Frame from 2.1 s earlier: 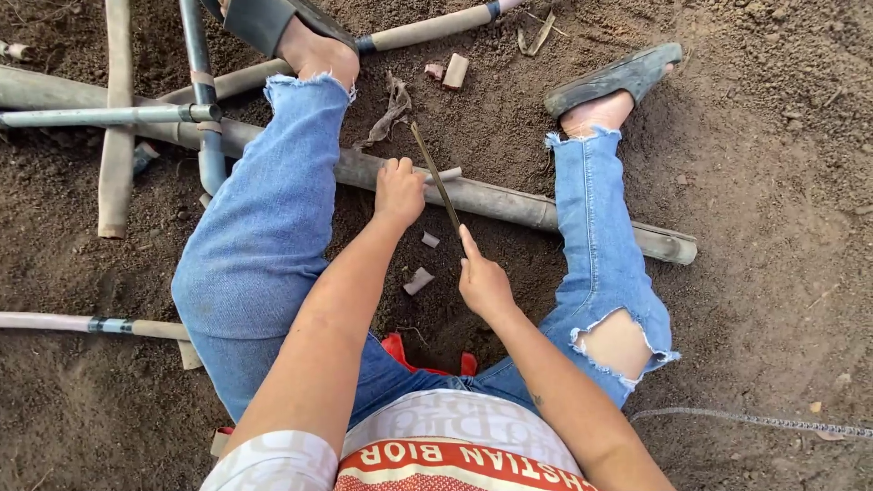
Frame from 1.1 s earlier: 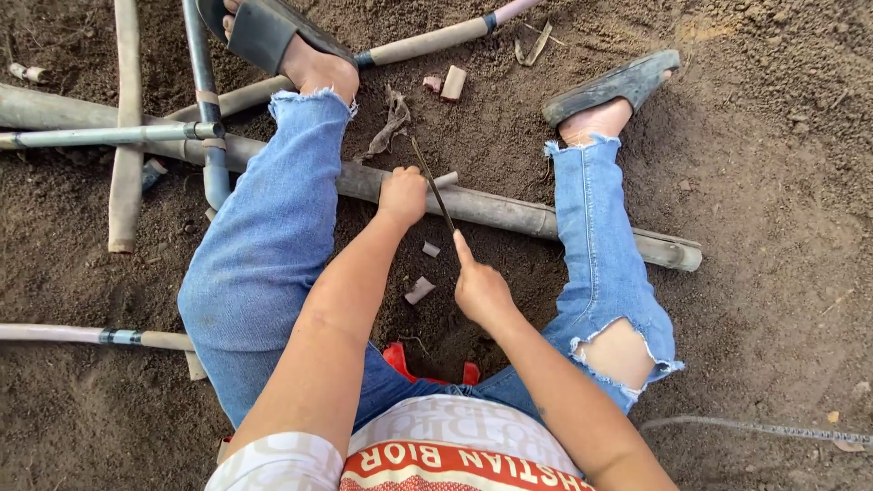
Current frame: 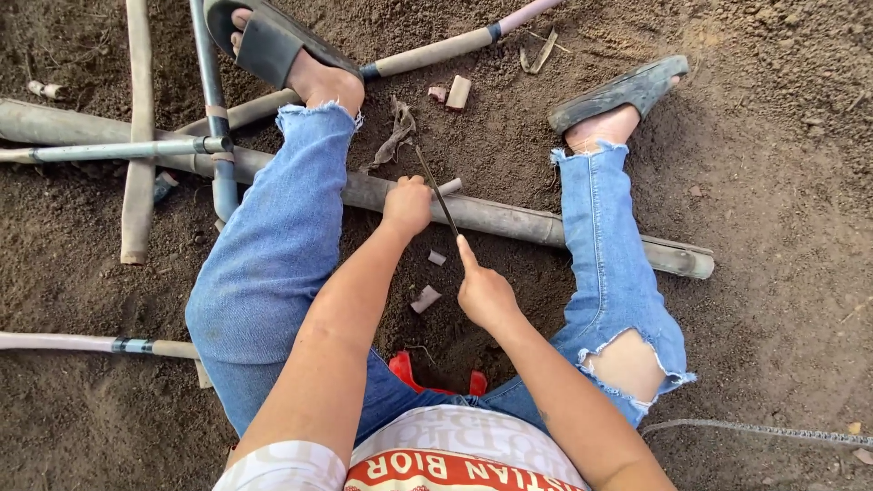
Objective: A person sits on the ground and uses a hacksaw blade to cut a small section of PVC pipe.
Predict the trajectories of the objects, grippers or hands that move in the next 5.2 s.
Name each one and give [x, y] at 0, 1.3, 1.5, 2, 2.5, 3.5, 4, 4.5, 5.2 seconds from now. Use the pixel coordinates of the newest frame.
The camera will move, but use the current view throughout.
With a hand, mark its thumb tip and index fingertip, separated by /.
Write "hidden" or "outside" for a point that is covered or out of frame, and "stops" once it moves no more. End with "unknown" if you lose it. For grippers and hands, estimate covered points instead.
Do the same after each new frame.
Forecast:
hacksaw blade with black taped grip: [439, 199] [450, 208] [438, 190] [443, 203] [476, 210] [581, 338] hidden hidden [610, 321]
short gray PVC pipe piece: [434, 192] [437, 189] [435, 190] [432, 190] [452, 176] [558, 156] outside [462, 147] [488, 169]
left hand: [423, 201]/[422, 200] [426, 195]/[424, 196] [426, 197]/[421, 199] [418, 197]/[418, 197] [444, 187]/[439, 180] [540, 167]/[535, 183] [333, 33]/outside [448, 182]/[484, 149] [480, 203]/[510, 187]
right hand: [475, 278]/[466, 238] [486, 286]/[476, 247] [472, 265]/[462, 225] [481, 282]/[471, 242] [515, 309]/[508, 266] [565, 451]/[591, 394] unknown

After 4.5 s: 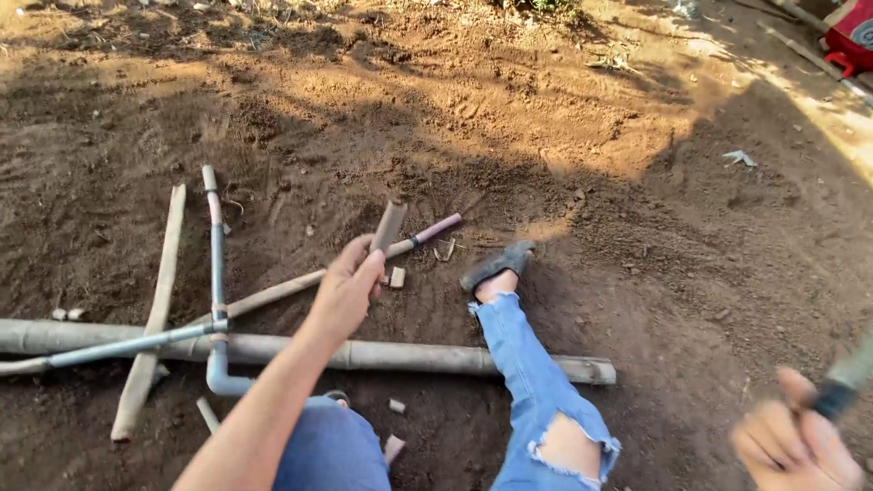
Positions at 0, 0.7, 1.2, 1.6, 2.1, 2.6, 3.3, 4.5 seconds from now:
hacksaw blade with black taped grip: hidden [496, 348] [505, 318] [469, 325] [444, 350] [433, 342] [429, 329] [421, 318]
short gray PVC pipe piece: [381, 244] [400, 267] [443, 287] [420, 273] [406, 290] [415, 304] [426, 319] [427, 330]
left hand: [376, 256]/[391, 248] [400, 283]/[414, 276] [439, 299]/[448, 287] [414, 287]/[419, 276] [400, 303]/[399, 306] [407, 322]/[404, 323] [421, 326]/[401, 332] [426, 341]/[408, 342]

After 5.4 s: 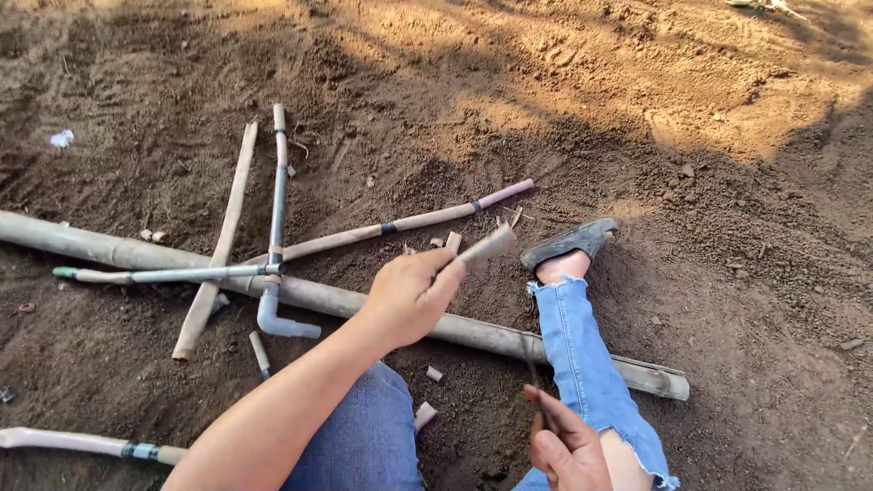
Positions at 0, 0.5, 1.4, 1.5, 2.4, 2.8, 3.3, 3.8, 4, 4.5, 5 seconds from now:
hacksaw blade with black taped grip: [527, 348] [510, 306] [485, 317] [485, 317] [481, 309] [475, 296] [463, 283] [462, 289] [470, 292] [487, 281] [481, 300]
short gray PVC pipe piece: [464, 258] [461, 251] [461, 255] [461, 255] [472, 287] [479, 296] [470, 292] [457, 275] [466, 278] [486, 298] [468, 272]
left hand: [457, 269]/[457, 283] [454, 265]/[462, 258] [448, 271]/[451, 277] [447, 274]/[448, 278] [462, 294]/[436, 289] [469, 297]/[439, 298] [462, 297]/[435, 300] [456, 289]/[430, 293] [458, 289]/[435, 293] [464, 306]/[452, 304] [460, 286]/[438, 289]
right hand: [540, 436]/[531, 394] [546, 443]/[524, 402] [539, 443]/[517, 404] [540, 441]/[518, 403] [531, 431]/[516, 393] [522, 418]/[508, 382] [513, 406]/[499, 372] [517, 408]/[501, 376] [515, 409]/[503, 375] [523, 402]/[512, 368] [523, 415]/[511, 381]

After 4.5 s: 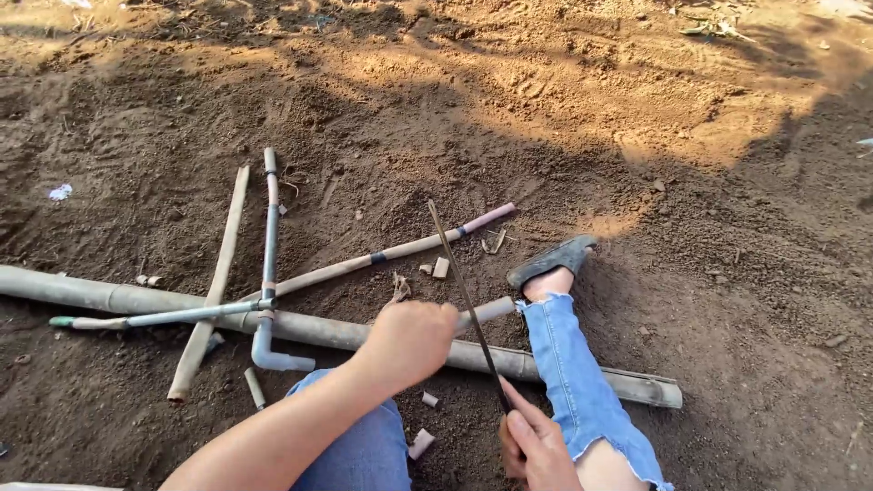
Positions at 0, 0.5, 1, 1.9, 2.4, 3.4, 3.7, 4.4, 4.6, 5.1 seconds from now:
hacksaw blade with black taped grip: [468, 304] [464, 323] [470, 319] [477, 318] [470, 314] [485, 324] [501, 316] [481, 325] [476, 304] [467, 318]
short gray PVC pipe piece: [465, 319] [446, 296] [450, 294] [458, 294] [453, 290] [454, 293] [451, 292] [450, 292] [463, 304] [448, 296]
left hand: [444, 328]/[434, 328] [440, 310]/[419, 314] [442, 307]/[418, 314] [452, 308]/[429, 315] [449, 304]/[434, 307] [446, 304]/[438, 314] [444, 301]/[438, 319] [443, 309]/[433, 323] [453, 318]/[440, 329] [441, 311]/[435, 319]
right hand: [512, 420]/[500, 387] [513, 433]/[499, 401] [519, 424]/[506, 392] [523, 429]/[516, 395] [521, 430]/[508, 395] [544, 438]/[529, 401] [554, 446]/[540, 405] [539, 445]/[525, 407] [531, 424]/[518, 388] [525, 428]/[511, 394]

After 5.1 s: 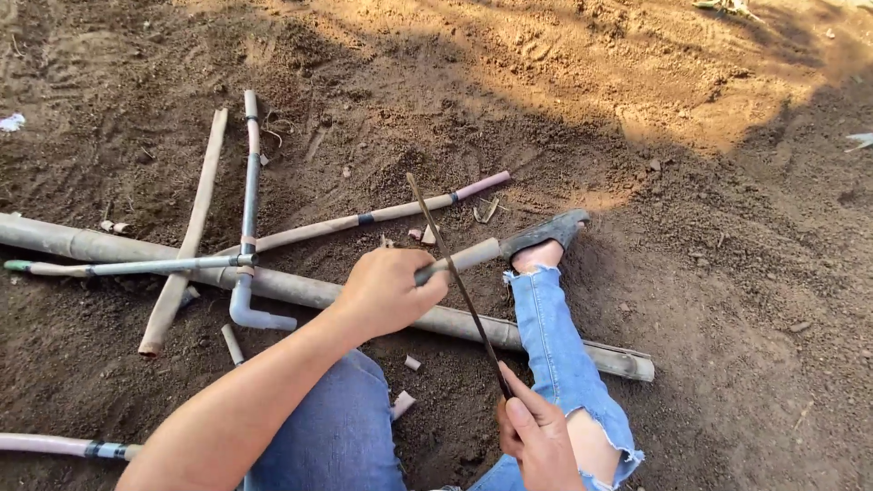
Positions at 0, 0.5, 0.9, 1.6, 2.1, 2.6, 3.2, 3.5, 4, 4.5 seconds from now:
hacksaw blade with black taped grip: [460, 286] [460, 276] [459, 283] [458, 282] [463, 269] [441, 272] [448, 288] [450, 281] [521, 281] [513, 286]
short gray PVC pipe piece: [446, 263] [452, 260] [451, 272] [444, 258] [463, 283] [429, 248] [430, 253] [437, 247] [415, 234] [421, 239]
left hand: [438, 279]/[430, 286] [440, 278]/[428, 287] [438, 284]/[425, 295] [437, 287]/[422, 294] [450, 294]/[427, 295] [425, 269]/[408, 273] [419, 269]/[406, 272] [423, 268]/[410, 267] [411, 253]/[404, 251] [421, 251]/[410, 252]
right hand: [510, 399]/[498, 365] [507, 398]/[496, 364] [512, 398]/[501, 364] [509, 394]/[497, 362] [500, 382]/[490, 349] [492, 388]/[482, 353] [496, 401]/[486, 367] [495, 399]/[485, 363] [523, 410]/[523, 366] [519, 412]/[516, 370]

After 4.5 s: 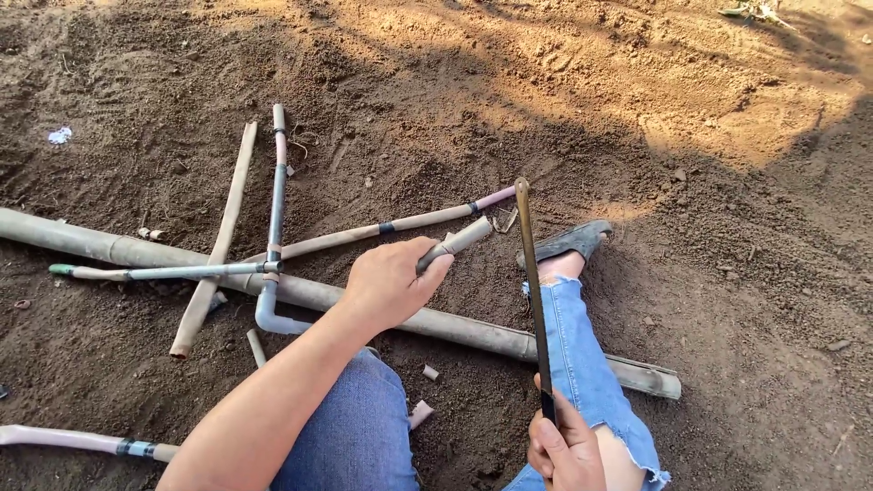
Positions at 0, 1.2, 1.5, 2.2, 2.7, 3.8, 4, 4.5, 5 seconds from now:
hacksaw blade with black taped grip: [535, 296] [518, 301] [522, 304] [506, 323] [497, 299] [478, 311] [484, 278] [477, 287] [476, 306]
short gray PVC pipe piece: [443, 248] [423, 251] [440, 236] [460, 251] [483, 286] [438, 254] [473, 279] [456, 259] [449, 254]
left hand: [444, 260]/[433, 261] [417, 268]/[410, 252] [434, 256]/[426, 250] [449, 265]/[439, 270] [467, 292]/[449, 285] [422, 269]/[408, 272] [453, 291]/[437, 287] [438, 276]/[421, 277] [431, 265]/[414, 270]
right hand: [541, 424]/[538, 381] [526, 425]/[515, 387] [536, 432]/[530, 392] [561, 448]/[550, 408] [548, 415]/[533, 382] [538, 429]/[525, 393] [527, 406]/[518, 370] [526, 413]/[518, 377] [524, 421]/[513, 388]

